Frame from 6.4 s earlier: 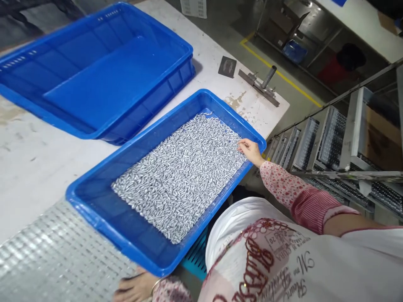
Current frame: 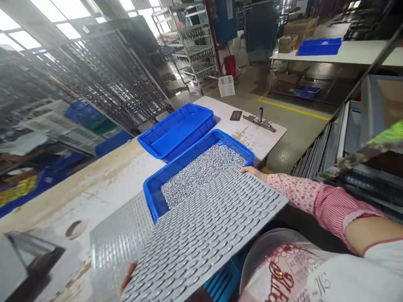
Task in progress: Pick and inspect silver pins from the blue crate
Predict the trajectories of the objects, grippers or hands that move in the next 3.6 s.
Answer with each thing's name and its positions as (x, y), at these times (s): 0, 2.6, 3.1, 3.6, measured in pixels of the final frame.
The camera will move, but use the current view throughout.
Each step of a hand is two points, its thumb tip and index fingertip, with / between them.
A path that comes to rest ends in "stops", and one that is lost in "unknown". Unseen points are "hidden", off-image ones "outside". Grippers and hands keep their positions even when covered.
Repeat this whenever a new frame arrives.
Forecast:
grey molded pin tray with brown backing: (205, 231) (207, 178) (206, 169) (210, 165)
right hand: (240, 173)/(234, 177) (221, 156)/(217, 164) unknown

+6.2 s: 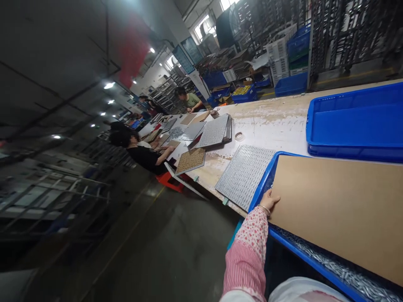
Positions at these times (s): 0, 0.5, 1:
grey molded pin tray with brown backing: (343, 210) (324, 153) (307, 188)
left hand: (283, 196)/(279, 189) (266, 177)/(264, 171) (270, 197)/(277, 199)

